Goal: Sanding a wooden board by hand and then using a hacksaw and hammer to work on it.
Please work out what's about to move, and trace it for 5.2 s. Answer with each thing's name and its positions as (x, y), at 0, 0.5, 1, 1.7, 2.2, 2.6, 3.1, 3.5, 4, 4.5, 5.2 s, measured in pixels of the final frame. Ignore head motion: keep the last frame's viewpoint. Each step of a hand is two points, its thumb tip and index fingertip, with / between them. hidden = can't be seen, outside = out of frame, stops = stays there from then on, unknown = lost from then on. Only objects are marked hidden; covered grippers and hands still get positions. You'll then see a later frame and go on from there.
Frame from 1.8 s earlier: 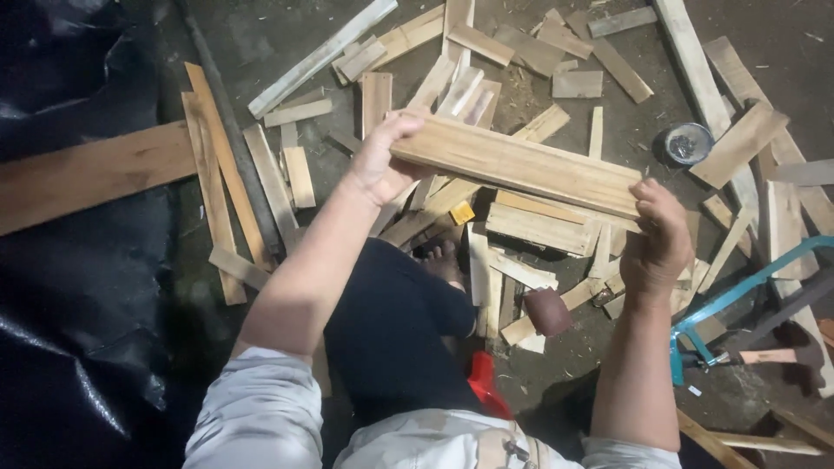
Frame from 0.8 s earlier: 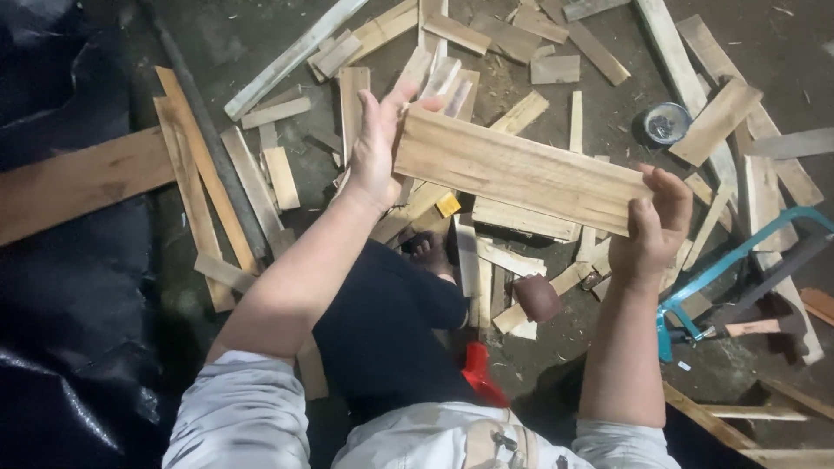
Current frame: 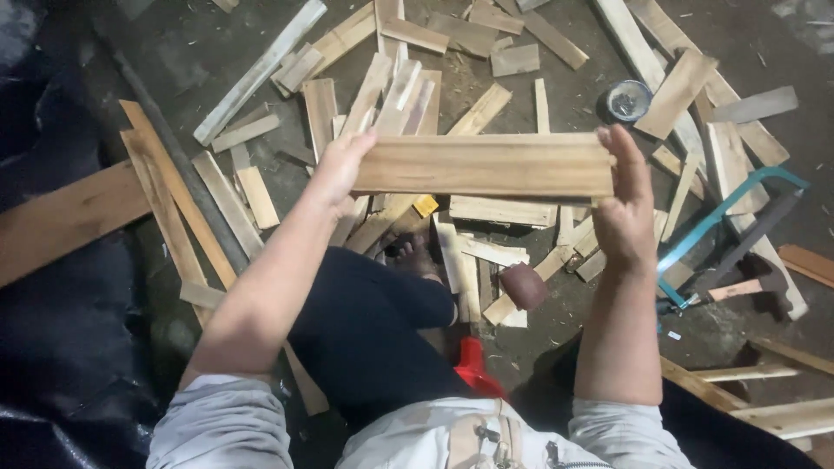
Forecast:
brown wooden board: (482, 164) (505, 147) (508, 125) (505, 138) (496, 148) (486, 150) (496, 145) (497, 158) (500, 164) (502, 162) (494, 134)
pale yellow wooden board: hidden (489, 178) (494, 181) (488, 182) (492, 189) (492, 194) (503, 186) (495, 199) (497, 203) (493, 198) (503, 177)
left hand: (374, 130)/(376, 133) (336, 107)/(384, 109) (385, 143)/(383, 107) (358, 121)/(381, 127) (355, 124)/(376, 123) (359, 129)/(364, 113) (365, 125)/(373, 106) (371, 127)/(373, 122) (368, 128)/(381, 114) (367, 127)/(364, 123) (370, 133)/(365, 101)
right hand: (604, 202)/(616, 127) (638, 162)/(622, 149) (624, 173)/(619, 155) (625, 168)/(619, 150) (628, 172)/(612, 156) (620, 272)/(607, 161) (626, 224)/(636, 142) (617, 216)/(624, 145) (617, 219)/(618, 154) (638, 189)/(628, 149) (606, 202)/(626, 166)

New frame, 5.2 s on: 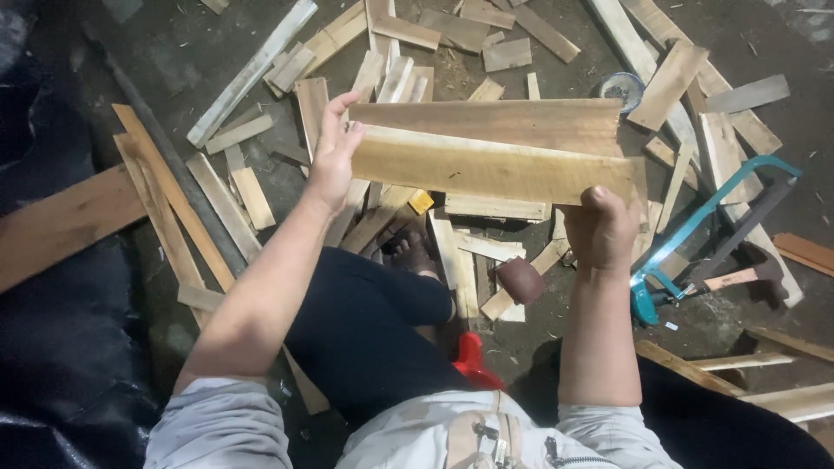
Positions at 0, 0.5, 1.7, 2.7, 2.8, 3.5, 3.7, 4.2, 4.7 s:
brown wooden board: (485, 124) (493, 130) (529, 125) (549, 164) (547, 164) (540, 165) (538, 165) (537, 161) (539, 156)
pale yellow wooden board: (495, 167) (498, 170) (516, 172) (527, 205) (527, 206) (525, 205) (525, 204) (521, 202) (518, 199)
teal hacksaw: (713, 224) (713, 224) (713, 224) (713, 224) (713, 224) (713, 225) (747, 221) (723, 175) (661, 181)
left hand: (361, 125)/(355, 94) (369, 123)/(378, 95) (401, 116)/(406, 122) (488, 183)/(487, 157) (527, 211)/(520, 173) (522, 214)/(527, 183) (516, 223)/(527, 185) (508, 221)/(526, 185) (545, 209)/(545, 169)
right hand: (599, 190)/(618, 153) (589, 192)/(593, 154) (615, 182)/(613, 177) (598, 208)/(583, 214) (600, 211)/(584, 217) (634, 289)/(669, 279) (671, 270)/(701, 266) (665, 249)/(669, 240) (617, 302)/(629, 293)

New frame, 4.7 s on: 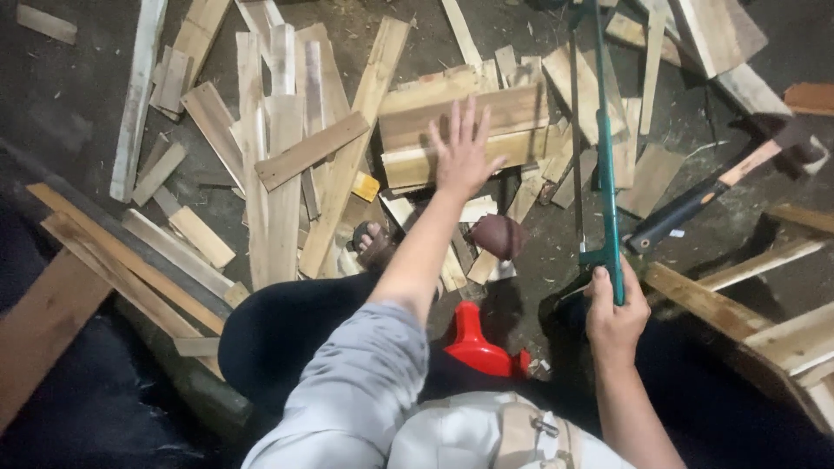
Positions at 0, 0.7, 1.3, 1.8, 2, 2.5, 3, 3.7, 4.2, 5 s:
brown wooden board: (463, 119) (466, 111) (456, 114) (434, 134) (434, 134) (434, 134) (434, 134) (434, 134) (445, 130) (454, 107)
pale yellow wooden board: (469, 155) (467, 154) (469, 148) (452, 157) (464, 139) (467, 140) (466, 139) (464, 141) (466, 153) (459, 153)
teal hacksaw: (601, 146) (588, 167) (574, 168) (564, 198) (565, 185) (557, 172) (559, 178) (553, 185) (568, 200) (570, 169)
left hand: (504, 155)/(488, 109) (515, 128)/(489, 90) (521, 128)/(483, 85) (394, 186)/(373, 168) (394, 162)/(379, 143) (389, 159)/(380, 139) (389, 159)/(378, 140) (388, 157)/(376, 139) (429, 148)/(398, 128) (497, 125)/(479, 91)
right hand: (600, 270)/(613, 253) (603, 300)/(611, 279) (596, 287)/(606, 266) (579, 275)/(591, 262) (588, 271)/(601, 257) (583, 270)/(596, 254) (592, 271)/(603, 255) (585, 281)/(597, 263) (591, 286)/(603, 271) (592, 289)/(600, 269)

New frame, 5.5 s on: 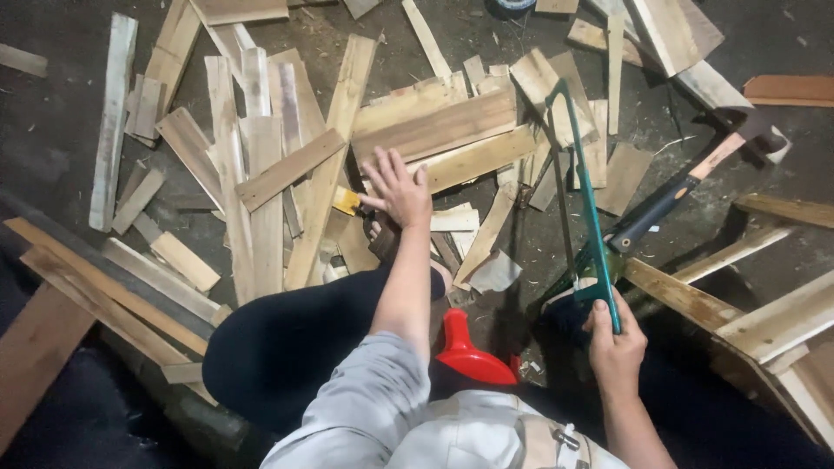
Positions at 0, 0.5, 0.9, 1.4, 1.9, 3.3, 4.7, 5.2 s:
teal hacksaw: (580, 198) (560, 203) (559, 202) (561, 200) (563, 203) (566, 187) (553, 106) (563, 179)
left hand: (422, 166)/(393, 149) (374, 164)/(367, 161) (373, 169)/(370, 160) (364, 161)/(362, 156) (378, 169)/(376, 168) (407, 151)/(391, 132) (440, 146)/(410, 118) (440, 147)/(409, 118)
right hand: (600, 308)/(607, 288) (589, 309)/(593, 288) (590, 310)/(590, 288) (594, 311)/(594, 289) (595, 311)/(593, 289) (593, 296)/(600, 278) (565, 206)/(575, 191) (589, 286)/(587, 274)

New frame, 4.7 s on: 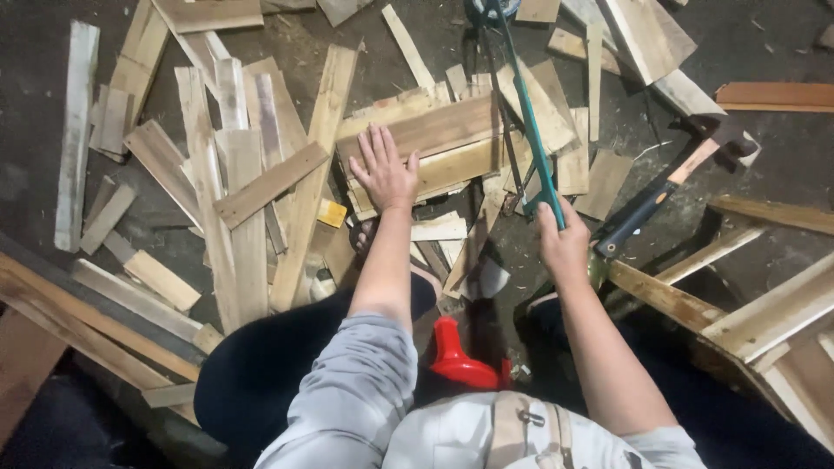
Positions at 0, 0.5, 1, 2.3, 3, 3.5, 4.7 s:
teal hacksaw: (523, 111) (536, 181) (533, 198) (511, 101) (511, 115) (529, 191) (514, 147)
right hand: (540, 208)/(549, 192) (568, 285)/(566, 273) (579, 321)/(570, 299) (532, 208)/(527, 196) (540, 222)/(532, 213) (569, 312)/(551, 298) (548, 255)/(544, 241)

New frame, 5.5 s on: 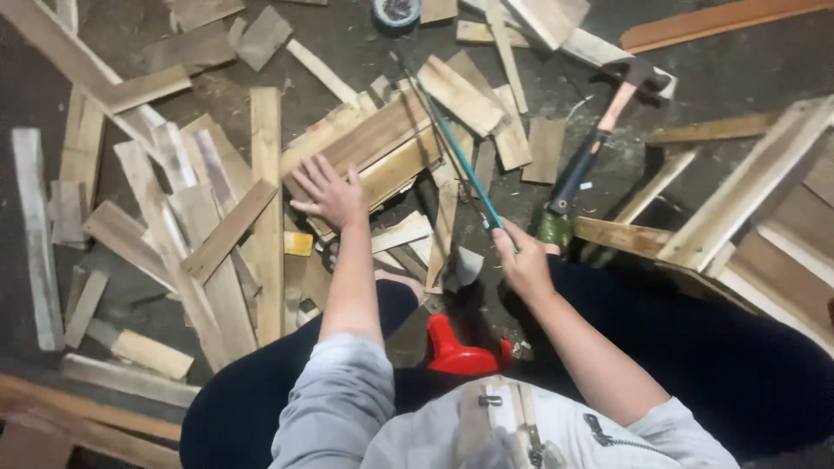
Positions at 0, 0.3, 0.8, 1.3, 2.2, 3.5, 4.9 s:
pale yellow wooden board: (383, 177) (381, 179) (377, 182) (379, 183) (387, 177) (396, 168) (370, 188)
left hand: (353, 169)/(319, 155) (349, 169)/(315, 158) (348, 171)/(313, 160) (350, 174)/(316, 162) (324, 202)/(299, 197) (321, 192)/(311, 185) (419, 174)/(384, 143)

